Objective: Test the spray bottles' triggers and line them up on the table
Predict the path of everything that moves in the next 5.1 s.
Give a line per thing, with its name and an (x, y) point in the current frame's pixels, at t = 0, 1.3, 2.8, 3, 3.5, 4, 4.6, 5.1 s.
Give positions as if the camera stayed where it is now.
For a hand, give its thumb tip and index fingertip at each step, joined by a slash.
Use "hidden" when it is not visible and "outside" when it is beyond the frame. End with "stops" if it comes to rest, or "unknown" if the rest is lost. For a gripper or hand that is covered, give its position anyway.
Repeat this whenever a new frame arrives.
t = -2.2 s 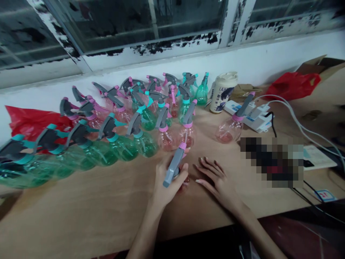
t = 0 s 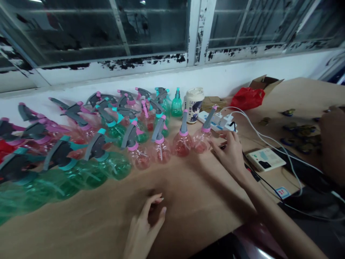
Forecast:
pink spray bottle with grey trigger head: (203, 140) (148, 223) (135, 216) (135, 216) (135, 215) (135, 216) (136, 219) (134, 222)
left hand: (161, 209)/(161, 198) (147, 220)/(145, 196) (130, 215)/(132, 200) (130, 216)/(133, 196) (128, 216)/(138, 201) (130, 215)/(136, 198) (130, 214)/(134, 199) (131, 207)/(133, 209)
right hand: (211, 141)/(214, 133) outside/(138, 224) (171, 207)/(173, 186) stops

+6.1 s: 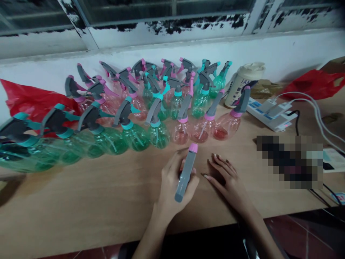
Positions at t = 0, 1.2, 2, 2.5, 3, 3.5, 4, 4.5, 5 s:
pink spray bottle with grey trigger head: (185, 178) (188, 170) (188, 169) (190, 170) (220, 173) (255, 135) (247, 125) stops
left hand: (191, 170)/(196, 157) (198, 162)/(195, 148) (196, 156)/(199, 156) (204, 161)/(196, 149) (229, 186)/(209, 143) (194, 179)/(191, 160) (192, 177)/(193, 160) (193, 179)/(189, 161) (126, 188)/(114, 177)
right hand: (209, 176)/(210, 160) (210, 175)/(210, 160) (210, 175)/(210, 161) (204, 189)/(208, 161) (219, 189)/(221, 164) (252, 142)/(261, 131) (248, 127)/(256, 119) (251, 154)/(261, 138) (166, 188)/(160, 180)

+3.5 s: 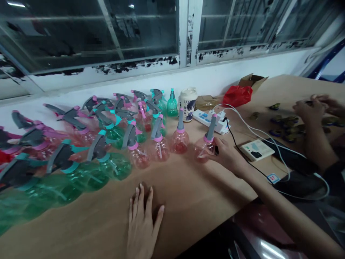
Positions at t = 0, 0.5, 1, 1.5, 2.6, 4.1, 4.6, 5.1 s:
pink spray bottle with grey trigger head: (205, 147) (199, 138) stops
green spray bottle with grey trigger head: outside outside outside outside outside (127, 228) (149, 199) (150, 195)
left hand: (159, 208)/(153, 188) (158, 206)/(153, 188) (159, 208)/(152, 190) (80, 251)/(63, 241) outside (143, 245)/(127, 214) (131, 199)/(133, 193) (127, 193)/(130, 195)
right hand: (202, 154)/(207, 142) (198, 141)/(203, 132) (198, 167)/(204, 151) (119, 235)/(111, 227) outside (111, 231)/(111, 197) (148, 190)/(139, 186) unknown

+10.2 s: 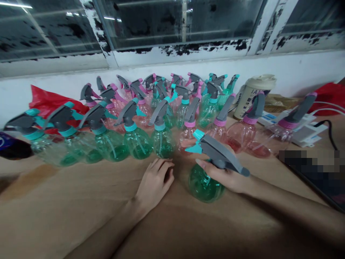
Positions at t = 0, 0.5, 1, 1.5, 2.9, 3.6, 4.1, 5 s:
green spray bottle with grey trigger head: (208, 176) (207, 176) (206, 176) (207, 175) (198, 188) hidden hidden outside
green spray bottle with grey trigger head: (52, 147) (52, 147) (52, 147) (52, 147) (52, 147) (52, 147) (52, 147) (48, 163)
left hand: (170, 170)/(175, 168) (175, 175)/(181, 169) (184, 186)/(186, 168) (186, 188)/(187, 167) (194, 205)/(184, 168) outside/(45, 227) outside outside
right hand: (197, 163)/(185, 146) (200, 162)/(193, 157) (197, 161)/(186, 148) (196, 161)/(186, 148) (188, 169)/(180, 151) outside/(30, 204) outside/(28, 146) (16, 163)/(47, 146)

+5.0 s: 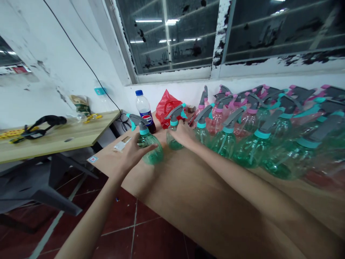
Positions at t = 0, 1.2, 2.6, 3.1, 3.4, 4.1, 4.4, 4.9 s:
green spray bottle with grey trigger head: (150, 146) (166, 132) (223, 123) stops
green spray bottle with grey trigger head: (175, 135) (219, 185) outside outside outside outside outside outside
left hand: (157, 144)/(149, 138) (169, 135)/(158, 122) outside outside outside (343, 234)/outside outside outside/(344, 205)
right hand: (169, 129)/(178, 123) (229, 206)/(211, 173) outside outside outside outside outside outside

